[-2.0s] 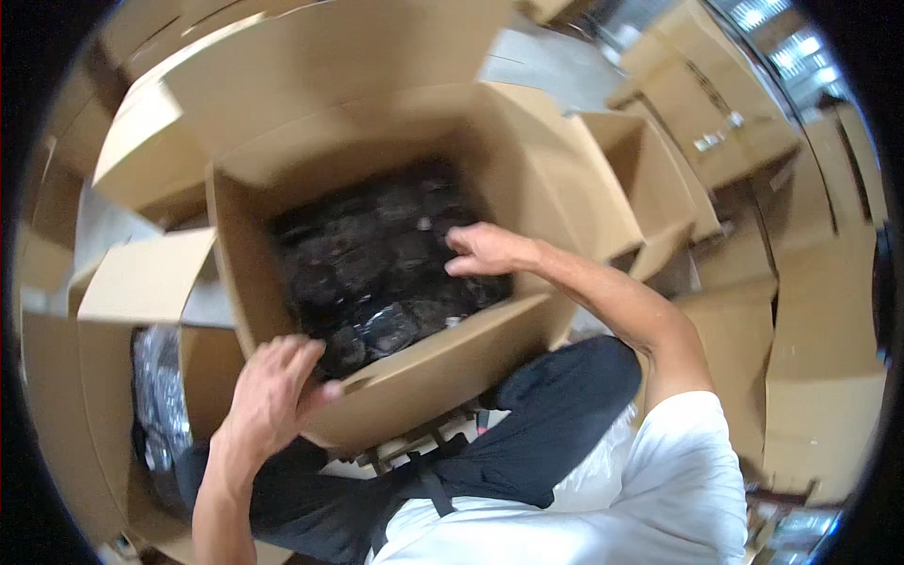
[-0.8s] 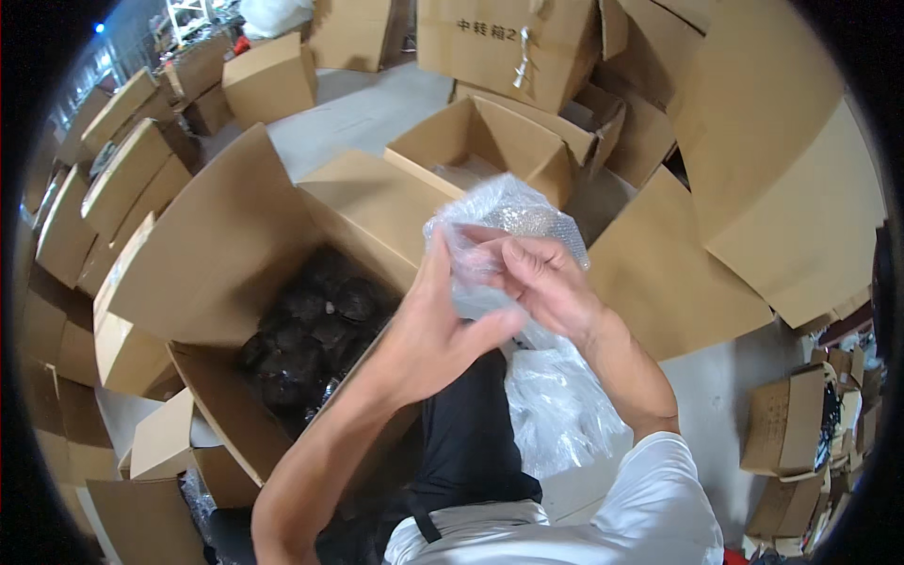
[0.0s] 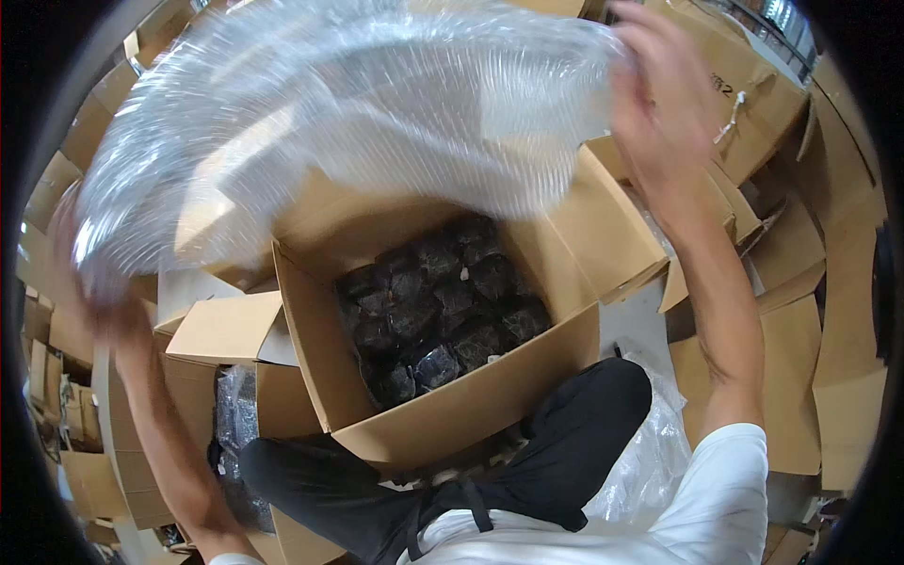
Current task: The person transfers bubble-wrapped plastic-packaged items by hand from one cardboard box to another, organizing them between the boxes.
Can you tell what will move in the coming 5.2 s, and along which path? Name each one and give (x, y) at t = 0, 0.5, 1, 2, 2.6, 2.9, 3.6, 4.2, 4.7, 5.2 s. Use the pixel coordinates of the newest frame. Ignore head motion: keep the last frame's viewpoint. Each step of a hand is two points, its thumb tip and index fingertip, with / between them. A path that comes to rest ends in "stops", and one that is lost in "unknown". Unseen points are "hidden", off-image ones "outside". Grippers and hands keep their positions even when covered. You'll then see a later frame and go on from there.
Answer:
clear bubble wrap sheet: (367, 113) (428, 297) (462, 284) (382, 325) stops
black plastic-wrapped part: hidden hidden hidden (210, 503) (373, 293) (370, 296) hidden hidden (331, 293) (331, 293)
black plastic-wrapped part: hidden hidden hidden hidden hidden (211, 374) (274, 385) (189, 369) (405, 262) (408, 260)
left hand: (141, 230)/(135, 188) (376, 379)/(377, 378) (402, 371)/(398, 364) (193, 485)/(188, 488) (229, 336)/(214, 326) (187, 360)/(187, 358) (263, 385)/(254, 385) (153, 374)/(159, 354) (210, 477)/(212, 478) (221, 481)/(236, 485)
right hand: (584, 76)/(576, 65) (523, 305)/(525, 305) (541, 334)/(541, 323) (272, 407)/(237, 370) (363, 271)/(373, 278) (364, 283)/(377, 281) (308, 298)/(307, 291) (183, 366)/(187, 337) (405, 248)/(410, 248) (420, 250)/(427, 245)

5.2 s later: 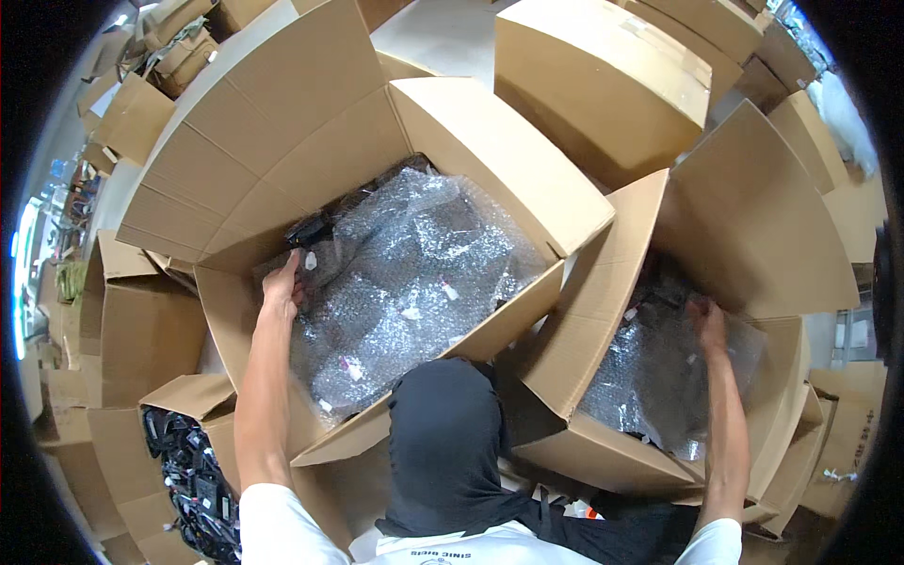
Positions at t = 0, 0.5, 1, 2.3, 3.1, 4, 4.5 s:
black plastic-wrapped part: (308, 230) (337, 228) (279, 180) (698, 310) (718, 318) stops
black plastic-wrapped part: hidden hidden hidden hidden (341, 150) (742, 315) (734, 337)
clear bubble wrap sheet: (403, 282) (403, 282) (403, 282) (403, 282) (403, 282) (403, 282) (426, 252)
left hand: (292, 249)/(302, 266) (332, 215)/(332, 235) (284, 204)/(294, 213) (337, 183)/(332, 195) (329, 147)/(322, 144) (703, 280)/(681, 262) (388, 192)/(370, 181)
right hand: (692, 304)/(696, 304) (701, 341)/(703, 332) (627, 360)/(615, 347) (705, 325)/(709, 327) (694, 357)/(700, 341) (768, 326)/(758, 317) (730, 341)/(741, 342)

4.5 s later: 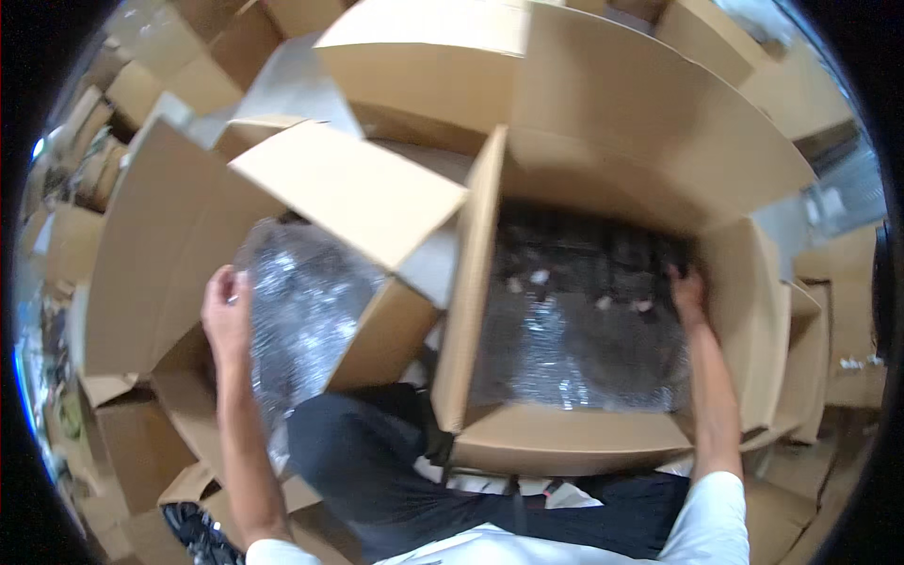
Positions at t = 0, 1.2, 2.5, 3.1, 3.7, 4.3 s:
clear bubble wrap sheet: (297, 311) (871, 369) hidden hidden hidden hidden
left hand: (241, 275)/(231, 268) (211, 323)/(212, 297) (555, 441)/(574, 427) (585, 445)/(571, 368) (580, 439)/(572, 384) (582, 446)/(571, 383)
right hand: (669, 267)/(683, 262) (797, 393)/(808, 379) (557, 476)/(597, 381) (635, 428)/(630, 369) (643, 412)/(634, 346) (649, 419)/(635, 353)

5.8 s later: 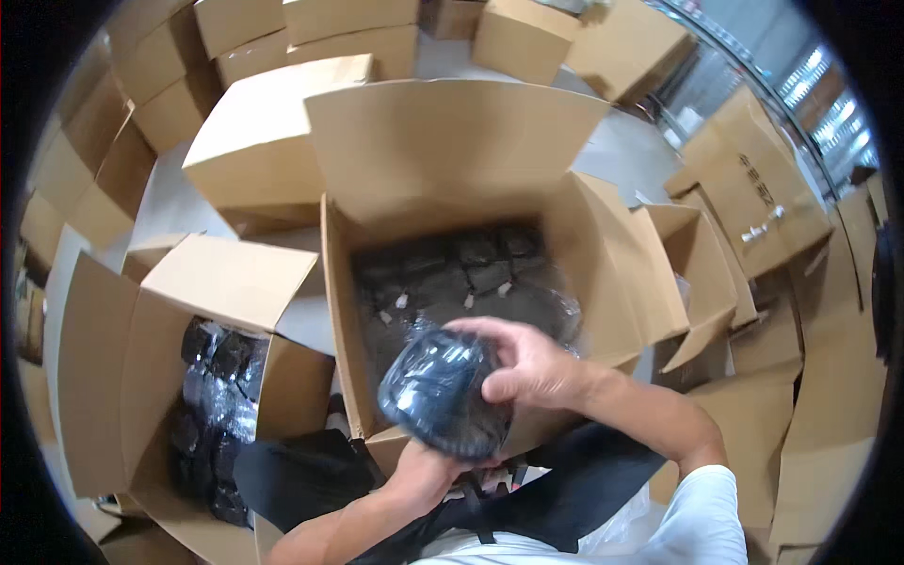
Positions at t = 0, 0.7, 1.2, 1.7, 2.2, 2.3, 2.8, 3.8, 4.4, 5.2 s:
black plastic-wrapped part: (445, 393) (404, 310) (385, 317) (380, 327) stops
black plastic-wrapped part: (232, 356) (232, 356) (232, 356) (232, 356) (232, 356) (218, 368) (219, 367) (236, 415) (434, 332) (439, 311)
left hand: (465, 423)/(481, 421) (493, 452)/(491, 432) (496, 463)/(495, 438) (477, 451)/(481, 425) (232, 352)/(237, 367) (233, 351)/(238, 358) (207, 351)/(200, 351) (257, 400)/(257, 343) (196, 364)/(192, 366) (192, 329)/(190, 335)
right hand: (487, 383)/(449, 330) (422, 295)/(416, 295) (410, 297)/(402, 303) (409, 311)/(415, 310) (416, 317)/(423, 304) (395, 319)/(398, 303) (324, 315)/(326, 303) (277, 407)/(211, 341) (462, 323)/(466, 319) (466, 309)/(473, 314)

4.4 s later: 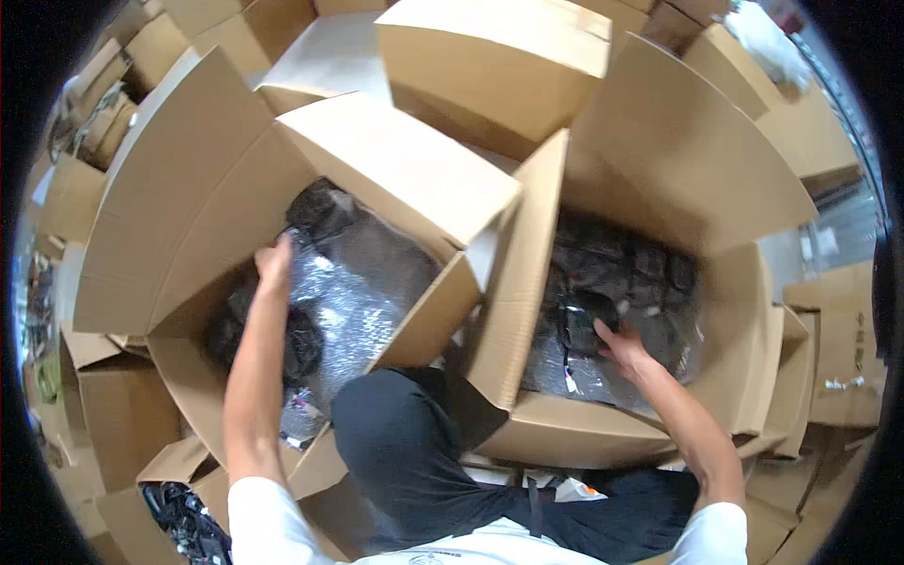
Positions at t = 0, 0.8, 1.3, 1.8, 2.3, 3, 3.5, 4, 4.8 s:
black plastic-wrapped part: (588, 321) (598, 303) (606, 307) stops
black plastic-wrapped part: (321, 209) (319, 203) hidden (664, 326) (650, 316) hidden hidden (651, 325) (651, 325)
black plastic-wrapped part: (299, 346) (299, 346) (299, 346) (299, 346) (299, 346) (332, 322) (517, 255) (681, 336) (687, 339)
black plastic-wrapped part: hidden hidden hidden hidden hidden (268, 289) hidden hidden (246, 256)
left hand: (314, 226)/(307, 226) (328, 190)/(323, 194) (528, 242)/(517, 220) (640, 333)/(615, 285) (317, 191)/(312, 174) (328, 304)/(318, 305) (433, 305)/(418, 217) (259, 250)/(260, 243) (238, 260)/(230, 260)
right hand: (613, 327)/(614, 323) (620, 314)/(620, 322) (718, 247)/(642, 236) (671, 310)/(663, 306) (656, 329)/(666, 320) (592, 316)/(590, 292) (545, 324)/(551, 173) (686, 324)/(690, 329) (667, 341)/(679, 323)

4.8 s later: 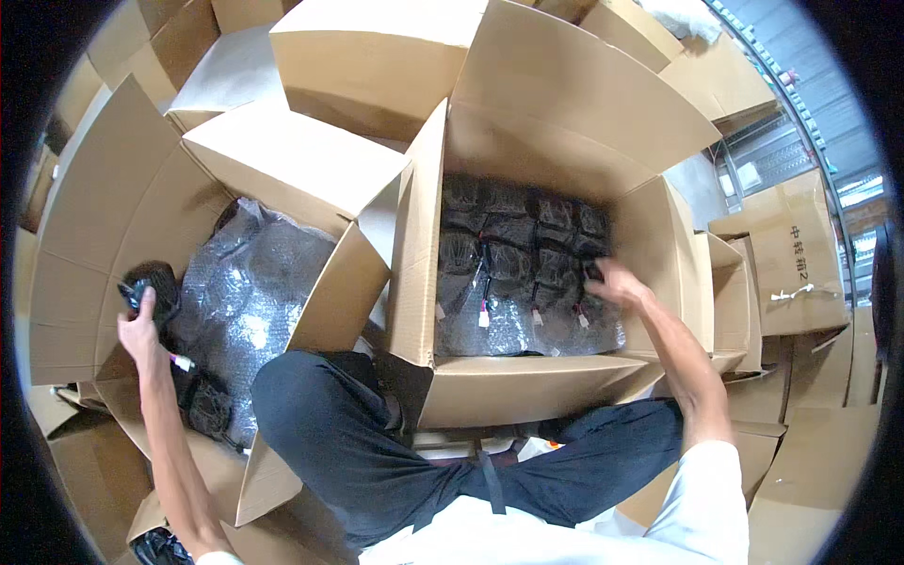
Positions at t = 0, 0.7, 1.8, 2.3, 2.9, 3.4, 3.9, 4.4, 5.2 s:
black plastic-wrapped part: (150, 292) (473, 307) (465, 320) stops
black plastic-wrapped part: (209, 405) (209, 405) (162, 347) (532, 259) (532, 319) (515, 327) stops
black plastic-wrapped part: hidden hidden hidden hidden (192, 349) (152, 220) (581, 317) (571, 334) (555, 325)
clear bubble wrap sheet: (247, 297) (247, 297) (247, 297) (247, 297) (247, 297) (247, 297) (247, 297) (261, 320) (249, 298)
left hand: (142, 297)/(136, 300) (193, 278)/(186, 260) (163, 342)/(142, 319) (262, 244)/(246, 194) (149, 367)/(156, 369) (129, 274)/(137, 257) (296, 206)/(292, 178) (184, 285)/(185, 293) (193, 200)/(199, 210)
right hand: (576, 281)/(584, 263) (480, 296)/(479, 290) (501, 279)/(491, 254) (536, 272)/(539, 236) (521, 318)/(523, 298) (523, 255)/(487, 240) (588, 313)/(583, 299) (584, 334)/(594, 339) (559, 267)/(559, 230)

